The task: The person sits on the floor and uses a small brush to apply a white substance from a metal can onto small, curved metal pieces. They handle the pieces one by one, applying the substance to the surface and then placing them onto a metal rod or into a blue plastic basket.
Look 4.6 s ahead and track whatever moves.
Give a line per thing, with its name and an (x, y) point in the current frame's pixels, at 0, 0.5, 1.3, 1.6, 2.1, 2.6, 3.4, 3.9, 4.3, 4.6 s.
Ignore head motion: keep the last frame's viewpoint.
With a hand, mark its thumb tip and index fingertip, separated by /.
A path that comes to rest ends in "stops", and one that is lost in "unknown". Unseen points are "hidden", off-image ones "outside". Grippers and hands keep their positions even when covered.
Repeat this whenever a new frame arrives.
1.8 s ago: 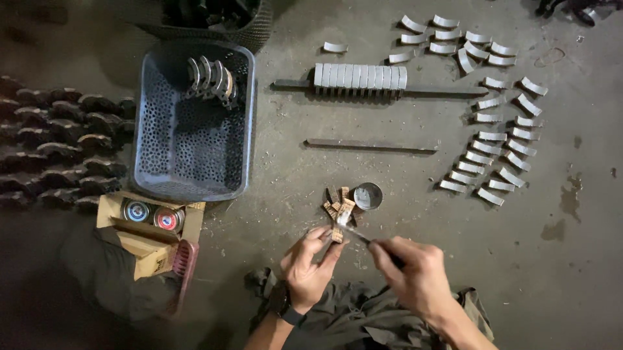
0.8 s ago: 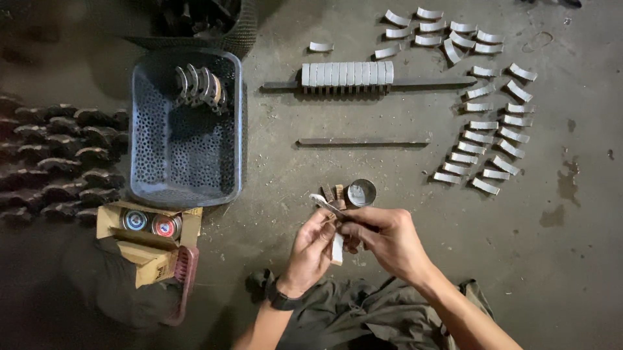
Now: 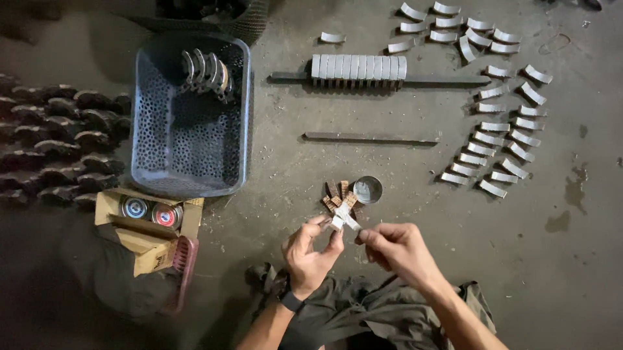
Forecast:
small metal applicator with dark handle: (361, 231) (370, 228) (401, 227) (412, 235) (425, 229) (425, 228) (385, 208) (369, 219) (374, 223) (381, 209)
small curved metal piece: (343, 212) (345, 217) (330, 185) (401, 144) (468, 98) (454, 104) stops
small curved metal piece: hidden hidden hidden hidden hidden hidden (326, 197) (350, 203) (350, 204) (352, 210)
left hand: (339, 232)/(322, 230) (343, 233)/(327, 234) (304, 204)/(299, 193) (357, 160)/(355, 151) (440, 102)/(437, 98) (329, 181)/(319, 179) (317, 214)/(312, 208) (346, 227)/(328, 226) (346, 227)/(329, 226) (350, 233)/(335, 228)
right hand: (369, 232)/(368, 247) (374, 235)/(372, 230) (405, 235)/(403, 230) (413, 243)/(415, 240) (423, 239)/(426, 232) (427, 236)/(428, 230) (396, 221)/(397, 209) (376, 222)/(374, 238) (383, 230)/(382, 224) (387, 216)/(387, 213)

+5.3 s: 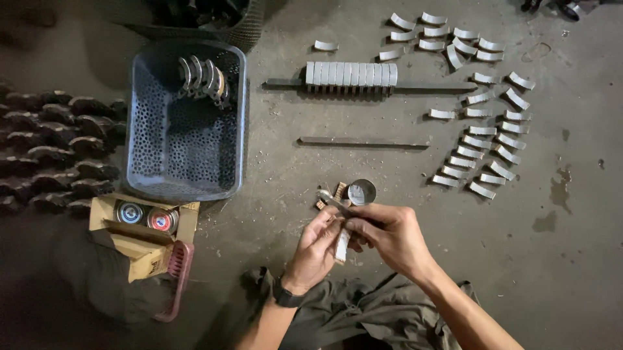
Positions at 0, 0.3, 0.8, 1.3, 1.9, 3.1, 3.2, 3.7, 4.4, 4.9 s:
small metal applicator with dark handle: (343, 209) (370, 192) (357, 229) (359, 232) (385, 201) (394, 201) (389, 207) (396, 255) (413, 249) (428, 232)
small curved metal piece: (343, 244) (354, 222) (340, 211) (337, 212) (342, 216) (332, 210) (328, 208) (396, 143) (425, 126) (429, 128)
left hand: (338, 224)/(348, 209) (346, 240)/(335, 220) (335, 231)/(321, 227) (333, 233)/(318, 233) (339, 238)/(324, 235) (331, 233)/(319, 225) (325, 231)/(315, 220) (388, 147)/(386, 137) (422, 121)/(420, 118) (365, 185)/(363, 153)
right hand: (353, 225)/(346, 215) (373, 208)/(369, 200) (362, 229)/(357, 241) (369, 238)/(365, 233) (392, 212)/(384, 218) (396, 209)/(395, 209) (395, 214)/(392, 217) (399, 263)/(400, 260) (418, 258)/(417, 257) (432, 242)/(436, 231)

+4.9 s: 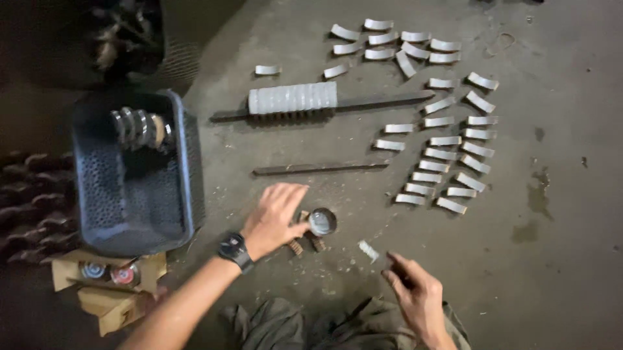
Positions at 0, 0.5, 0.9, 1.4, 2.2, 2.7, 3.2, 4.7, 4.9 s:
small metal applicator with dark handle: (384, 263) (374, 261) (360, 276) (266, 309) (292, 291) (318, 267) (356, 259) (309, 284) (293, 291)
small open metal can of white paste: (322, 222) (312, 223) (261, 253) (258, 278) (264, 269) (288, 248) (338, 242) stops
small curved metal piece: (293, 219) (293, 219) (293, 219) (293, 219) (293, 219) (293, 219) (293, 219) (264, 263) (265, 271)
left hand: (310, 221)/(304, 186) (316, 240)/(300, 203) (241, 281)/(250, 240) (217, 261)/(258, 252) (229, 244)/(266, 251) (273, 260)/(281, 234) (322, 257)/(312, 224) (253, 296)/(233, 295) (258, 307)/(233, 311)
right hand: (387, 274)/(392, 260) (373, 275)/(378, 260) (363, 289)/(362, 276) (290, 323)/(278, 304) (296, 301)/(296, 295) (323, 277)/(329, 270) (354, 267)/(364, 252) (318, 289)/(311, 299) (303, 295)/(298, 305)

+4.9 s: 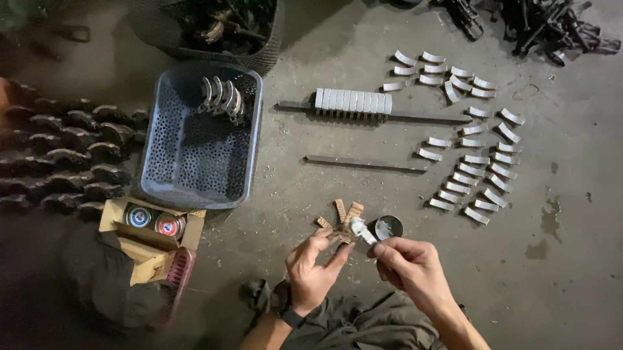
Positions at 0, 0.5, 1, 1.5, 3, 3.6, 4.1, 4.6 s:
small metal applicator with dark handle: (373, 242) (392, 235) (389, 230) (403, 219) (376, 240) (410, 230) (400, 249) (397, 248)
small curved metal piece: (350, 222) (348, 219) (359, 227) (349, 240) (352, 226) (339, 222) (324, 215) (381, 204)
left hand: (349, 245)/(331, 243) (349, 241)/(330, 244) (357, 249)/(342, 244) (336, 233)/(344, 222) (350, 246)/(335, 242) (333, 243)/(325, 234) (316, 232)/(312, 219) (373, 212)/(370, 200)
right hand: (383, 245)/(374, 255) (396, 241)/(393, 238) (390, 235)/(392, 229) (403, 229)/(402, 219) (379, 249)/(377, 243) (414, 235)/(416, 227) (402, 258)/(409, 251) (398, 258)/(404, 248)

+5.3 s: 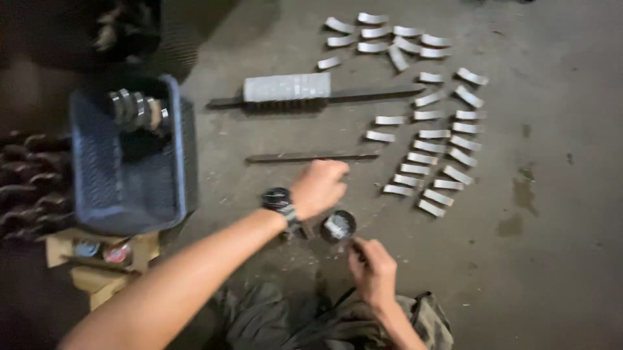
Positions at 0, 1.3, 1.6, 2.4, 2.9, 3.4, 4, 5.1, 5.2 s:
small metal applicator with dark handle: (351, 243) (293, 263) (312, 245) (322, 231) (314, 235) (310, 264) (298, 267) (284, 238) (296, 231)
small curved metal piece: hidden (282, 242) (270, 237) (275, 251) (285, 259) (267, 243) (265, 254) (279, 272) (284, 264)
left hand: (342, 186)/(343, 176) (270, 273)/(249, 274) (262, 266)/(241, 269) (258, 273)/(246, 263) (268, 265)/(274, 250) (263, 266)/(245, 267) (264, 274)/(245, 277) (275, 268)/(281, 247) (280, 275)/(272, 250)
right hand: (352, 253)/(354, 241) (301, 266)/(295, 273) (312, 259)/(312, 252) (324, 244)/(323, 238) (314, 255)/(311, 245) (319, 268)/(314, 271) (302, 274)/(303, 268) (287, 260)/(284, 249) (297, 251)/(295, 243)

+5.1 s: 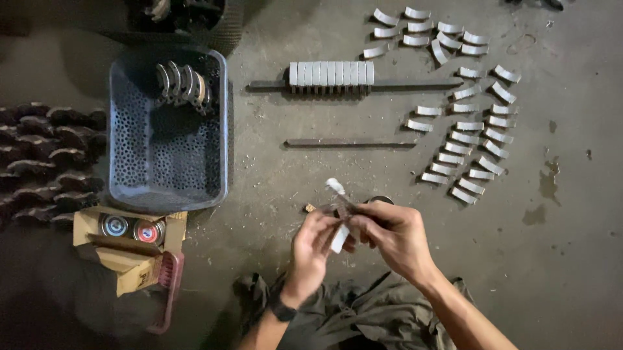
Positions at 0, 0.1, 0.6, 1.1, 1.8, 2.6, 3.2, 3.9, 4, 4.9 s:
small metal applicator with dark handle: (349, 202) (359, 197) (349, 231) (359, 225) (394, 236) (442, 225) (386, 217) (351, 234) (362, 227) (403, 198)
small curved metal piece: (341, 236) (345, 229) (335, 215) (331, 217) (306, 197) (405, 159) stops
small curved metal piece: (311, 208) (311, 208) (311, 208) (311, 208) (311, 208) (312, 207) (313, 207) (337, 213) (332, 215) (335, 221)
left hand: (335, 233)/(339, 213) (339, 241)/(331, 216) (333, 235)/(318, 234) (331, 235)/(315, 234) (295, 215)/(290, 204) (348, 173)/(345, 164) (302, 212)/(302, 206) (334, 242)/(311, 244) (332, 241)/(308, 245) (322, 242)/(314, 233)
right hand: (353, 223)/(347, 214) (361, 215)/(357, 208) (357, 234)/(351, 244) (361, 233)/(360, 225) (392, 240)/(395, 234) (438, 232)/(442, 225) (386, 223)/(391, 211) (360, 238)/(354, 250) (366, 232)/(359, 236) (406, 213)/(398, 210)

